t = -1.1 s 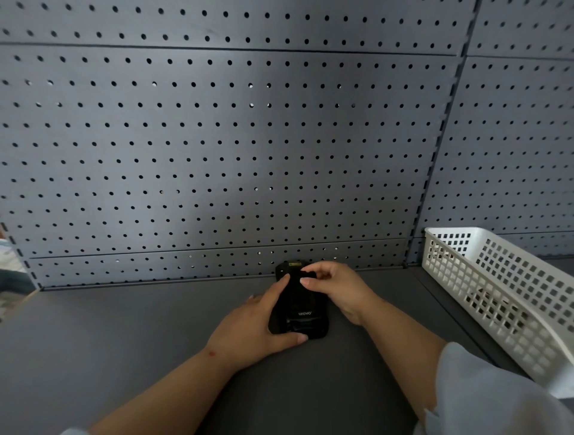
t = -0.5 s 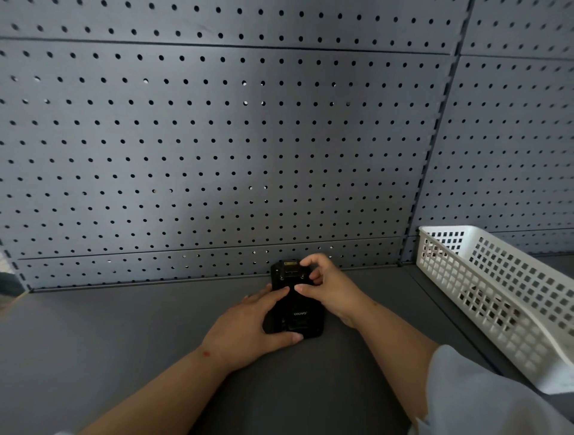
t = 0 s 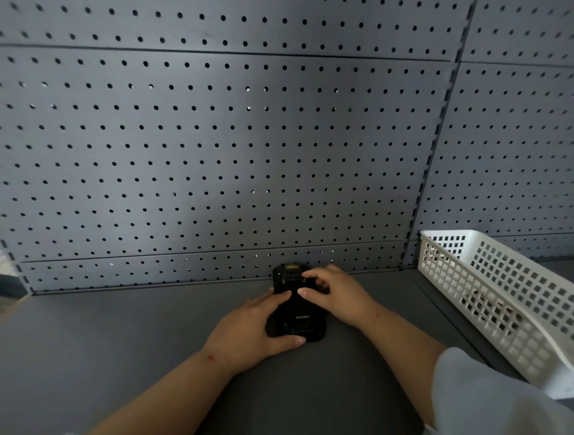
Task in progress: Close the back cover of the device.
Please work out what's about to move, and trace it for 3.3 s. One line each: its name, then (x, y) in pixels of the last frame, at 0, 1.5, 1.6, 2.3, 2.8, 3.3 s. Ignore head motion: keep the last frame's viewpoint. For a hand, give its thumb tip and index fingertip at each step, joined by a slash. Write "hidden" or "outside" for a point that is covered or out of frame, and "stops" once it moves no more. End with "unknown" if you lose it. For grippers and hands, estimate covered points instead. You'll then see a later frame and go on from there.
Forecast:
left hand: (304, 339)/(295, 284) (304, 343)/(285, 269) (304, 342)/(282, 266) (294, 353)/(291, 274) (294, 353)/(291, 274) (295, 351)/(286, 277)
right hand: (299, 288)/(299, 268) (307, 316)/(309, 273) (309, 328)/(310, 274) stops

